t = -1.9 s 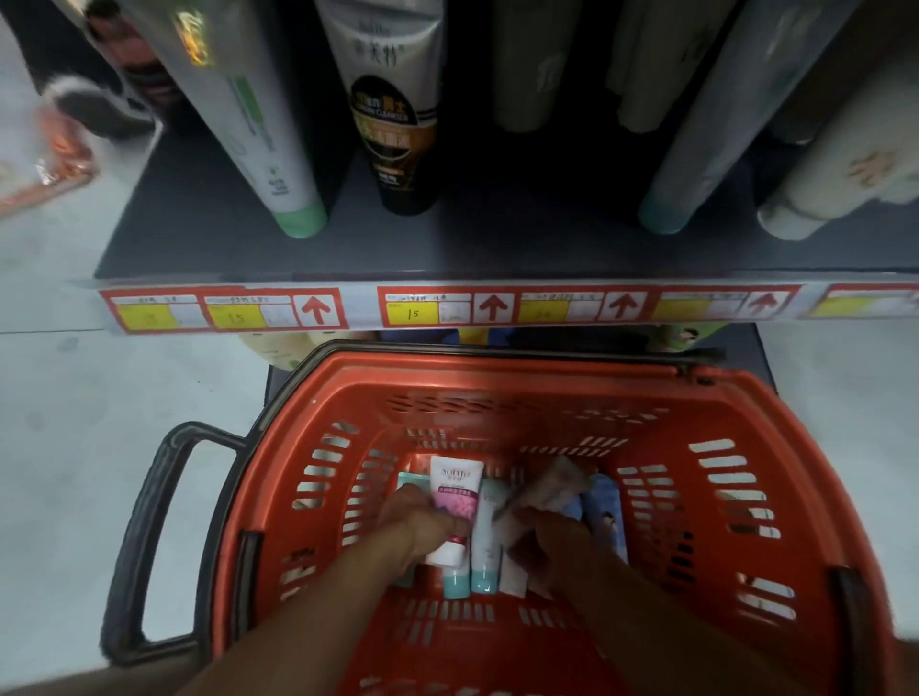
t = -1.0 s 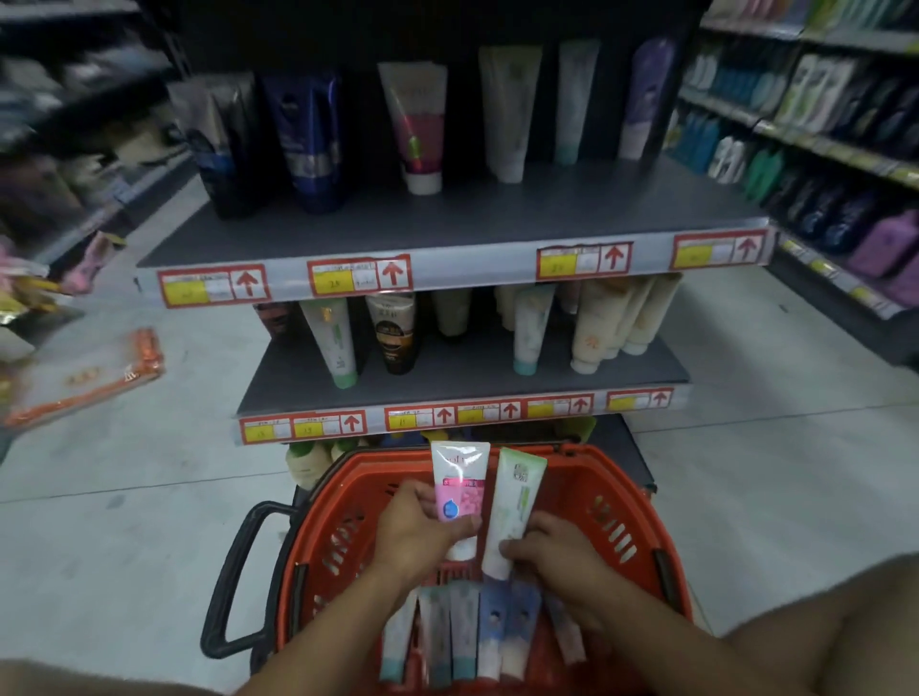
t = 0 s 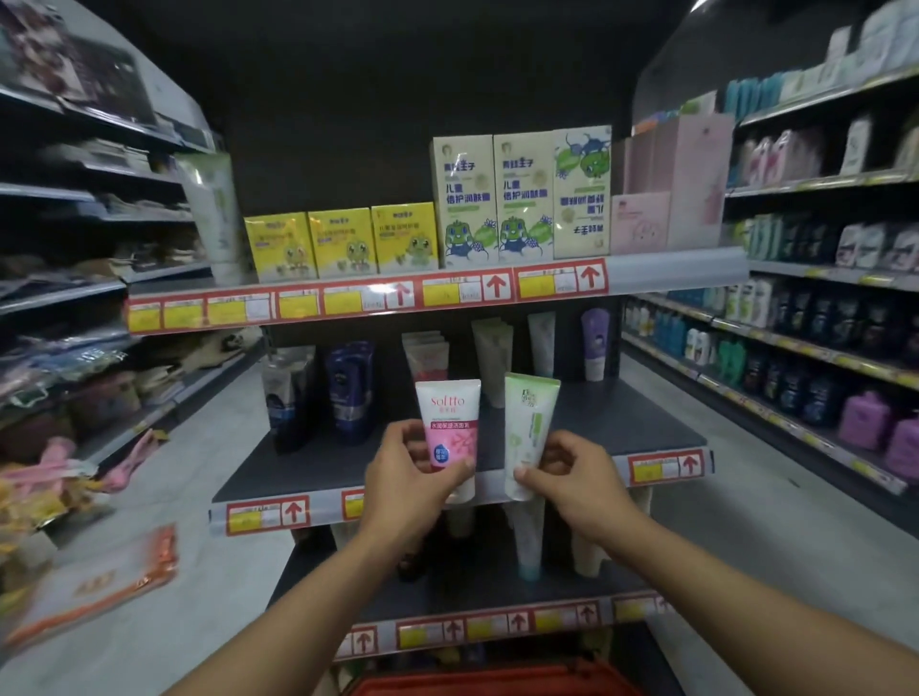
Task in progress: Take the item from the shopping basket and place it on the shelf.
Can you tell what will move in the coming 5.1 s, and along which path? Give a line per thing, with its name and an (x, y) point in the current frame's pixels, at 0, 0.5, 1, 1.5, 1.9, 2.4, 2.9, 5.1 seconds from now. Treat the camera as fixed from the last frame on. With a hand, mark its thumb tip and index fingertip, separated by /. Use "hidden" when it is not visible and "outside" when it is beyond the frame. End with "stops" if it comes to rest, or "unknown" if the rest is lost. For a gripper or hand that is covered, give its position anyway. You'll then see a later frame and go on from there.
pink and white tube: (451, 435) (433, 409) (433, 390) stops
pale green and white tube: (527, 433) (520, 394) (505, 376) (500, 369) stops
left hand: (471, 462)/(432, 422) (451, 430)/(423, 404) (447, 408)/(426, 391) (446, 406)/(420, 392) (445, 405)/(420, 391) (430, 423)/(405, 404) (406, 459)/(397, 424) outside
right hand: (517, 474)/(525, 450) (511, 424)/(525, 412) (496, 407)/(517, 396) (492, 406)/(514, 398) (488, 408)/(512, 397) (504, 408)/(516, 395) (532, 436)/(528, 426) unknown

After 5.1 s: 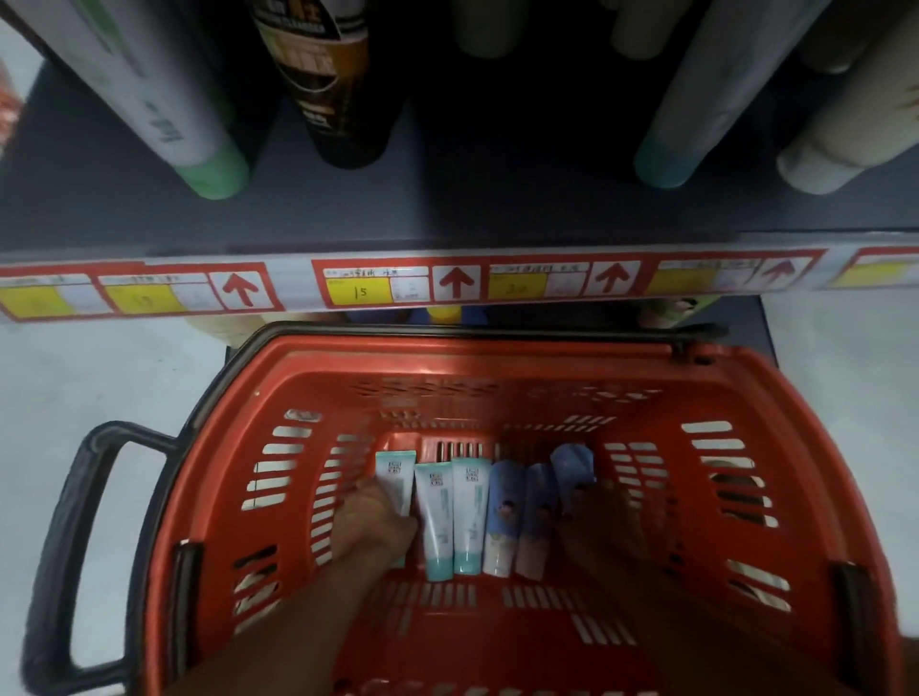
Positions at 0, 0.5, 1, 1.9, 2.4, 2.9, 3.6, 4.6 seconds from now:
white tube with teal cap: (395, 495) (426, 494) (602, 551) hidden hidden hidden hidden hidden
blue cartoon tube: hidden (593, 478) (916, 551) hidden hidden hidden hidden hidden
left hand: (415, 517)/(381, 495) (450, 515)/(409, 474) (614, 543)/(541, 475) unknown

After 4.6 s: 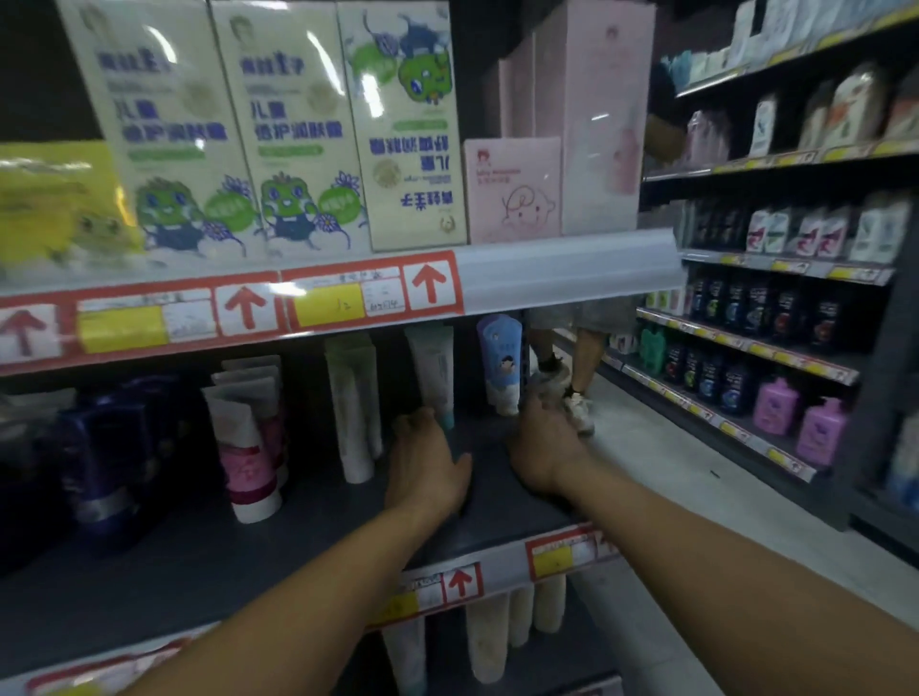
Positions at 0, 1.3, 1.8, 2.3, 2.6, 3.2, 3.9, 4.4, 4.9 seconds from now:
white tube with teal cap: outside outside outside outside outside outside outside outside (457, 473)
blue cartoon tube: outside outside outside outside outside outside outside (537, 601) (558, 437)
left hand: (465, 449)/(434, 414) outside outside outside outside outside outside outside/(405, 672) (490, 497)/(440, 467)
right hand: (512, 435)/(526, 401) outside outside outside outside outside outside (495, 674)/(558, 623) (531, 477)/(578, 446)

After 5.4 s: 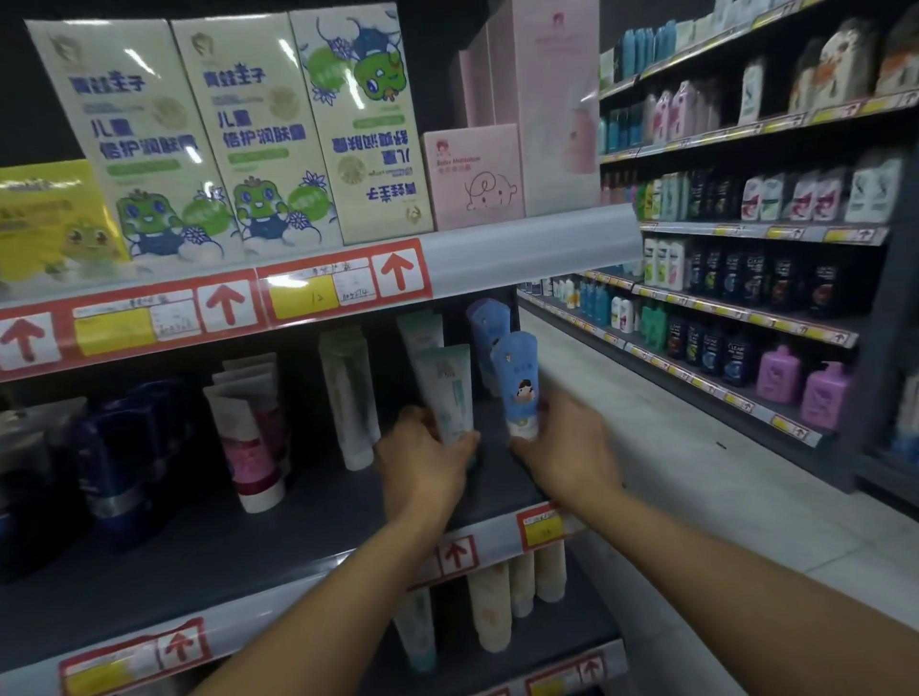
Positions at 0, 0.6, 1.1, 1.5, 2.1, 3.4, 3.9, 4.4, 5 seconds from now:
white tube with teal cap: (448, 399) (435, 371) (435, 371) (434, 370) (439, 362) stops
blue cartoon tube: (518, 385) (499, 350) stops
left hand: (470, 429)/(434, 414) (461, 393)/(431, 407) (459, 406)/(424, 402) (456, 405)/(423, 400) (448, 452)/(408, 409) outside outside outside outside
right hand: (505, 442)/(529, 400) (493, 404)/(516, 386) (497, 392)/(519, 385) (496, 396)/(521, 388) (472, 451)/(502, 414) outside outside outside outside

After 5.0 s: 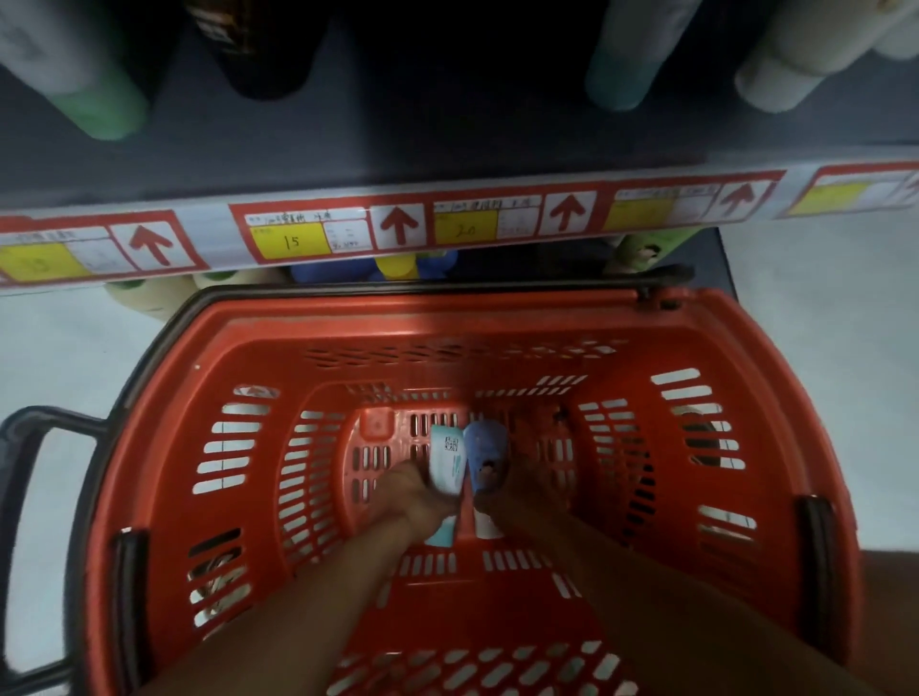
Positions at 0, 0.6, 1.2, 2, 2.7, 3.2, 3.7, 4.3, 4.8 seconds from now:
white tube with teal cap: (447, 476) (487, 445) hidden hidden hidden hidden hidden hidden hidden
blue cartoon tube: (487, 472) (556, 422) hidden hidden hidden hidden hidden hidden hidden
left hand: (462, 505)/(442, 484) (503, 476)/(467, 459) unknown
right hand: (482, 480)/(510, 454) (548, 475)/(582, 426) unknown

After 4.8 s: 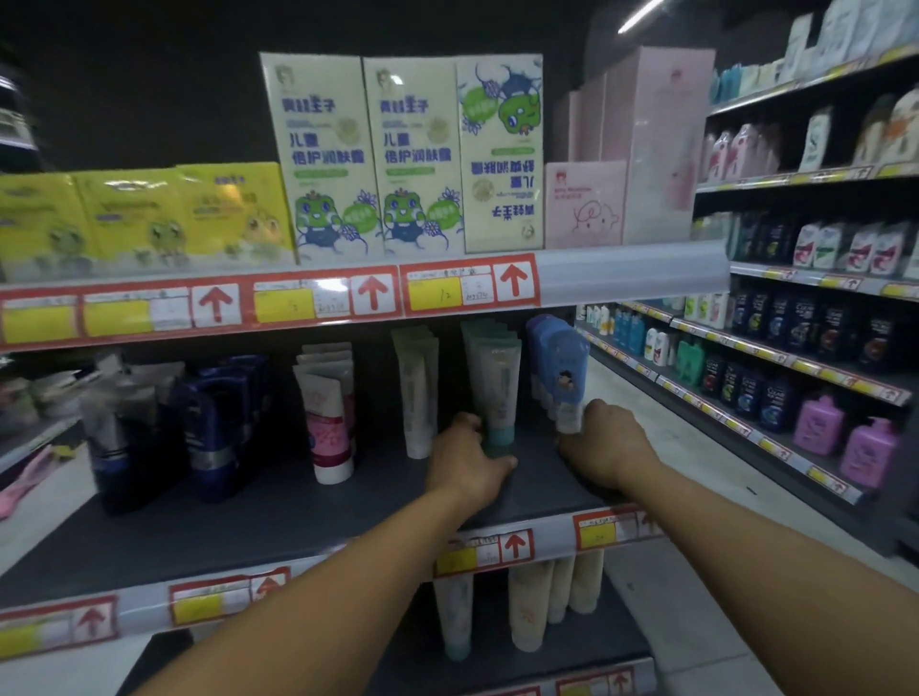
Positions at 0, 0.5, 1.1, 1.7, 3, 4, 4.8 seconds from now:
left hand: (514, 460)/(477, 418) (400, 480)/(385, 451) (158, 521)/(143, 498) (128, 477)/(59, 454) (135, 477)/(92, 469) (128, 492)/(122, 466) (328, 441)/(310, 430)
right hand: (560, 436)/(586, 425) (491, 467)/(504, 454) (245, 505)/(269, 480) (170, 500)/(257, 437) (188, 488)/(235, 458) (244, 457)/(254, 435) (425, 456)/(437, 438)

